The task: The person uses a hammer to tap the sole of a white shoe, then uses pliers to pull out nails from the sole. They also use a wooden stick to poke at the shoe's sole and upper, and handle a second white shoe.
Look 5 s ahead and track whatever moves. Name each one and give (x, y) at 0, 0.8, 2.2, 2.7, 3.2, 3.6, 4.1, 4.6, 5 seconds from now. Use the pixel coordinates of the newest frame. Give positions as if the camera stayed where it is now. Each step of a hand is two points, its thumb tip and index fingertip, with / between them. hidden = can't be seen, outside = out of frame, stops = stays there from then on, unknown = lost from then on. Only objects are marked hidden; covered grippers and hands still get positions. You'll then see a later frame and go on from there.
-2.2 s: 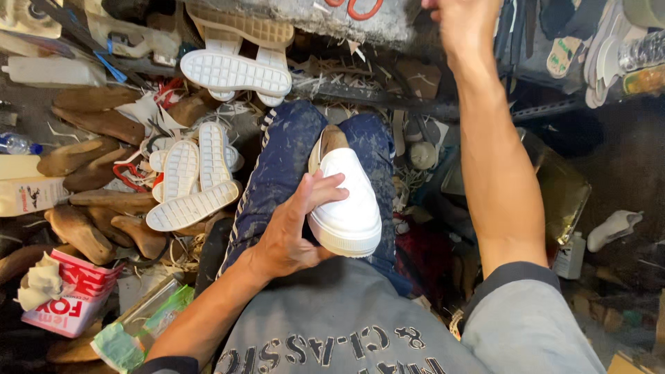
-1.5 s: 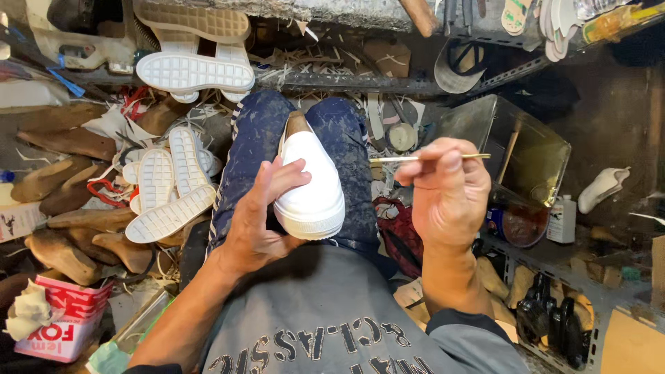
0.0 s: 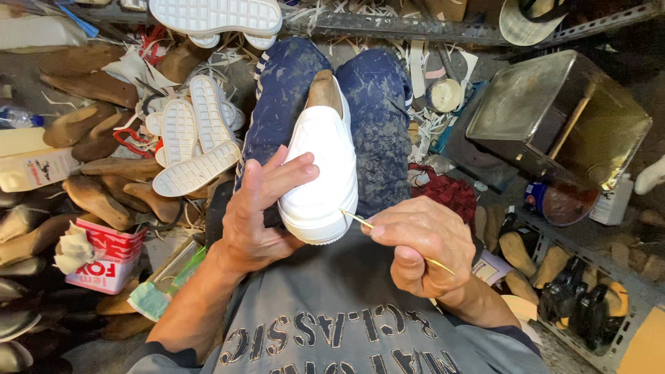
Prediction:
white slip-on shoe on a wooden last: (320, 161) (292, 156) (273, 150) (270, 148) (272, 151) (276, 147) (277, 149) (267, 149) (284, 155)
thin wooden stick: (397, 242) (318, 238) (330, 159) (333, 113) (347, 157) (313, 170) (337, 158) (325, 109) (390, 127)
left hand: (326, 232)/(252, 175) (285, 232)/(191, 183) (238, 217)/(152, 171) (232, 208)/(208, 172) (241, 213)/(211, 175) (240, 209)/(214, 174) (241, 210)/(215, 176) (226, 209)/(208, 170) (237, 223)/(220, 186)
right hand: (408, 251)/(380, 236) (324, 251)/(299, 238) (336, 166)/(321, 159) (305, 173)/(312, 113) (331, 155)/(318, 121) (318, 173)/(299, 168) (335, 163)/(322, 156) (315, 164)/(309, 115) (393, 138)/(378, 125)

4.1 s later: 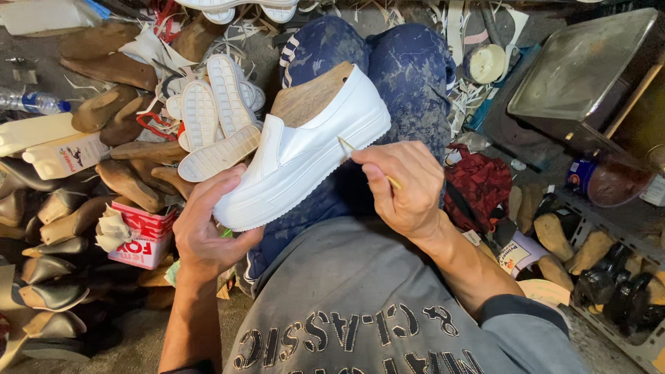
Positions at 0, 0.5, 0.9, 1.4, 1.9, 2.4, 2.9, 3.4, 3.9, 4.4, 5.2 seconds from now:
white slip-on shoe on a wooden last: (303, 148) (292, 148) (310, 152) (308, 162) (318, 173) (349, 166) (351, 159) (354, 154) (331, 148) (337, 149) (334, 163)
thin wooden stick: (371, 164) (357, 102) (434, 129) (358, 56) (376, 77) (431, 92) (420, 71) outside hidden hidden hidden
left hand: (267, 213)/(238, 181) (252, 211)/(232, 172) (264, 225)/(245, 189) (275, 230)/(253, 202) (281, 250)/(264, 220) (356, 189)/(352, 122) (361, 168)/(338, 132) (354, 144)/(333, 124) (330, 139)/(310, 140) (332, 142)/(315, 138) (340, 154)/(326, 132)
right hand: (369, 171)/(354, 160) (344, 163)/(339, 111) (439, 143)/(420, 124) (338, 166)/(346, 68) (353, 154)/(362, 80) (385, 155)/(417, 86) (373, 147)/(404, 83) (467, 37)/outside outside outside (344, 91)/(349, 90)

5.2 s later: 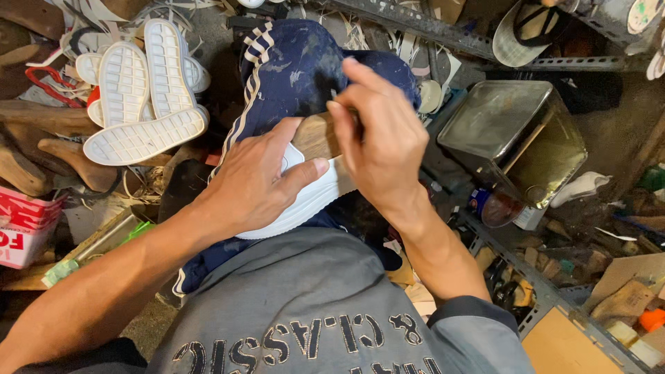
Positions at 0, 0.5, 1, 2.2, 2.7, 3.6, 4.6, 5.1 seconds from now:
white slip-on shoe on a wooden last: (310, 175) (301, 179) (326, 163) (329, 159) (307, 167) (319, 156) (327, 154) (308, 161)
small metal nail: (334, 95) (328, 144) (324, 186) (316, 183) (316, 163) (315, 173) (320, 179) (311, 163)
left hand: (321, 168)/(302, 140) (330, 192)/(298, 143) (323, 191)/(303, 142) (326, 195)/(307, 146) (325, 182)/(293, 141) (324, 185)/(299, 147) (332, 190)/(304, 146) (324, 179)/(295, 139)
right hand: (345, 108)/(349, 108) (325, 83)/(331, 85) (331, 191)/(333, 194) (325, 188)/(329, 199) (346, 153)/(344, 154) (325, 178)/(326, 177) (328, 184)/(331, 185) (320, 164)/(321, 167)

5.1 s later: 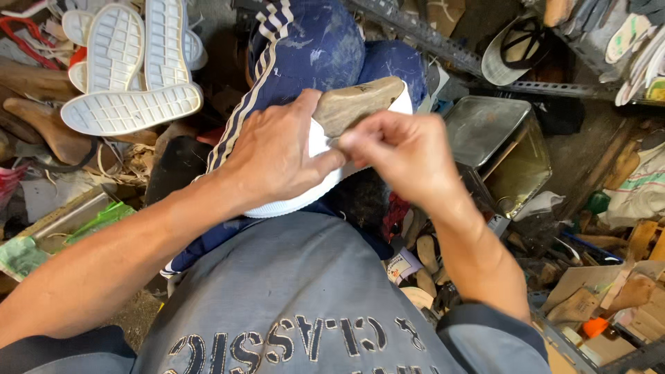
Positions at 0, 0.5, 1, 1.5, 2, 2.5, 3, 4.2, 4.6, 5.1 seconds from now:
white slip-on shoe on a wooden last: (327, 140) (326, 145) (330, 144) (327, 145) (326, 145) (321, 139) (319, 140) (346, 108) (341, 127) (380, 144)
hammer with wooden handle: (556, 10) (502, 101) (449, 190) (408, 151) (405, 165) (372, 175) (366, 175) hidden outside outside
small metal nail: (334, 140) (331, 128) (336, 130) (334, 125) (332, 120) (330, 115) hidden hidden hidden hidden
left hand: (343, 159)/(315, 118) (342, 151)/(310, 119) (344, 159)/(315, 116) (342, 157)/(313, 120) (339, 165)/(316, 123) (344, 148)/(313, 122) (339, 149)/(313, 129) (297, 183)/(283, 104) (289, 185)/(287, 128) (284, 184)/(289, 115)
right hand: (343, 143)/(343, 146) outside (404, 182)/(401, 184) (386, 170)/(379, 156) (388, 179)/(376, 160) (379, 193)/(367, 183) (356, 186)/(360, 180) (466, 94)/outside (365, 165)/(406, 98) (416, 217)/(502, 129)

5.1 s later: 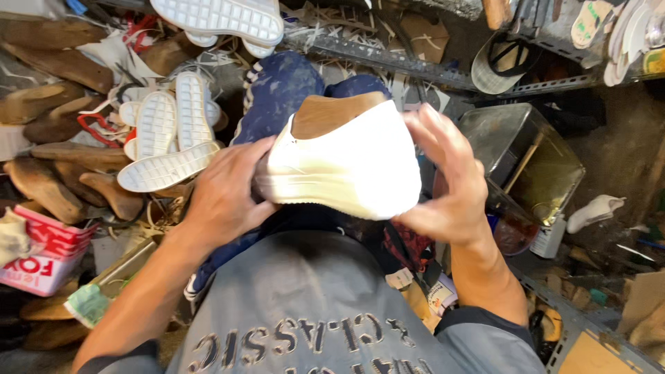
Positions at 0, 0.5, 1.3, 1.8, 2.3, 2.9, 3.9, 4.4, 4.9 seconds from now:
white slip-on shoe on a wooden last: (341, 156) (302, 212) (283, 179) (299, 176) (283, 185) (357, 177) (332, 151) (337, 149) (339, 150)
thin wooden stick: hidden hidden hidden hidden hidden (435, 306) (395, 138) (385, 184) (403, 180)
left hand: (278, 204)/(271, 146) (319, 279)/(270, 173) (296, 231)/(240, 129) (308, 236)/(246, 133) (302, 245)/(235, 140) (392, 236)/(368, 143) (307, 183)/(300, 134) (310, 180)/(297, 135) (313, 182)/(297, 138)
right hand: (376, 210)/(420, 122) (340, 254)/(358, 181) (455, 90)/(455, 61) outside unknown

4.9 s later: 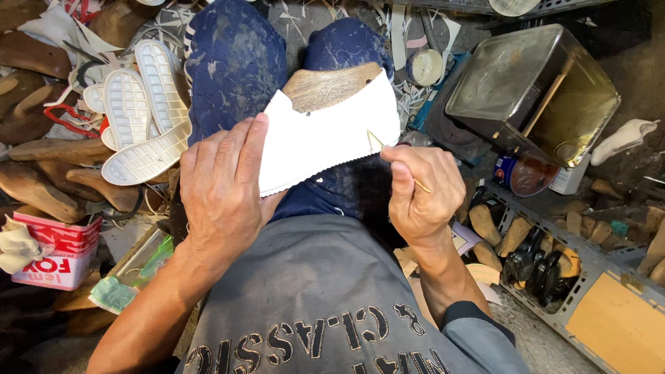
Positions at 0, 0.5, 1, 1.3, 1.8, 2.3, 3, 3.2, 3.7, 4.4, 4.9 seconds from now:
white slip-on shoe on a wooden last: (317, 130) (322, 130) (327, 132) (317, 167) (230, 282) (183, 262) (172, 247) (171, 246) (299, 148) (311, 147) (312, 150)
thin wooden stick: (399, 162) (413, 155) (432, 113) (419, 134) outside (282, 328) (273, 252) (288, 209) (395, 188) (382, 182) (416, 164)
left hand: (292, 173)/(260, 123) (292, 172)/(262, 122) (292, 174)/(262, 125) (320, 214)/(245, 141) (275, 318)/(197, 238) (233, 304)/(98, 268) (207, 307)/(55, 307) (199, 318)/(68, 314) (265, 208)/(224, 154) (313, 200)/(308, 123) (310, 203)/(307, 133)
right hand: (395, 170)/(384, 160) (425, 160)/(404, 152) (442, 123)/(420, 109) (427, 190)/(399, 141) outside/(309, 353) (298, 354)/(267, 318) (274, 257)/(254, 252) (302, 210)/(280, 214) (409, 194)/(382, 187) (383, 188)/(367, 181) (419, 168)/(399, 165)

